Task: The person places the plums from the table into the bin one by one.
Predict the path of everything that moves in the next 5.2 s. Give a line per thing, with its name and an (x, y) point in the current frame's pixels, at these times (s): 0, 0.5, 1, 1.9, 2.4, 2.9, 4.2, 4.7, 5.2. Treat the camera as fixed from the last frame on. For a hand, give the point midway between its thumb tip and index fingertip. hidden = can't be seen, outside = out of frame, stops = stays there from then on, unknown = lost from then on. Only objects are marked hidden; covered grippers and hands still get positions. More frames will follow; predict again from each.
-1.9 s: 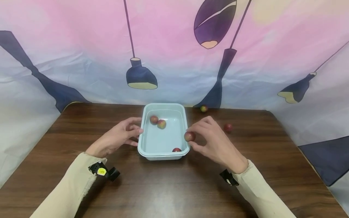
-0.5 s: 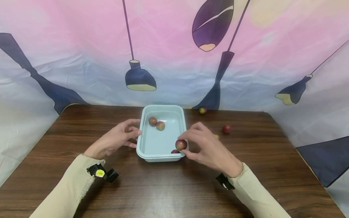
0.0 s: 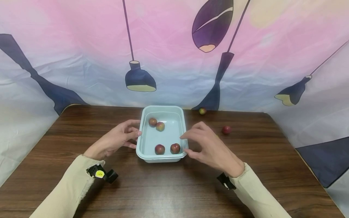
right hand: (178, 146) (183, 140) (188, 135) (194, 134) (197, 131) (200, 129) (202, 132) stops

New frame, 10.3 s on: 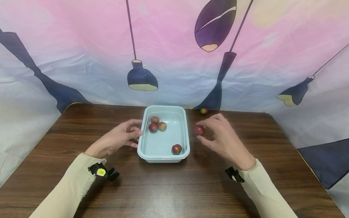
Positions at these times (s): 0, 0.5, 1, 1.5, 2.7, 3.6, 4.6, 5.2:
dark red plum: (199, 130) (195, 133) (190, 135) (188, 138) (148, 148) stops
right hand: (193, 132) (189, 135) (184, 139) (182, 141) (176, 146) (188, 131) (185, 114) (187, 115)

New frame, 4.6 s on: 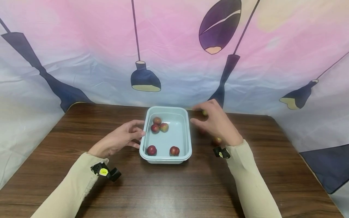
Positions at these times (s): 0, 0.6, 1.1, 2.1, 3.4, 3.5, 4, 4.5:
right hand: (187, 116) (190, 116) (193, 117) (196, 123) (197, 129) stops

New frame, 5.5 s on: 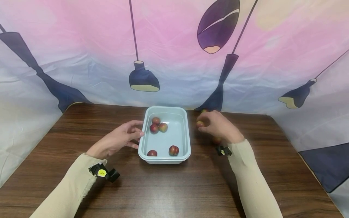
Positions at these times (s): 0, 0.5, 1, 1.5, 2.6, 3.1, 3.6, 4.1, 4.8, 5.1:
red and yellow plum: (200, 124) (198, 124) (196, 124) (193, 126) (186, 135) (181, 139) (178, 145) (178, 133) stops
right hand: (194, 127) (192, 127) (189, 127) (187, 129) (179, 138) (175, 144) (173, 147) (174, 144) (184, 134) (189, 132)

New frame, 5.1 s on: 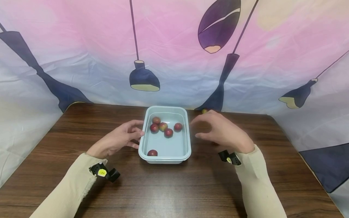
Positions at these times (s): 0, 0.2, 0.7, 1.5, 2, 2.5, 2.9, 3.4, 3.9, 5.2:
right hand: (190, 132) (193, 130) (202, 127) (208, 129) (211, 133) (210, 137) (210, 137) (210, 139) (211, 140) (209, 137)

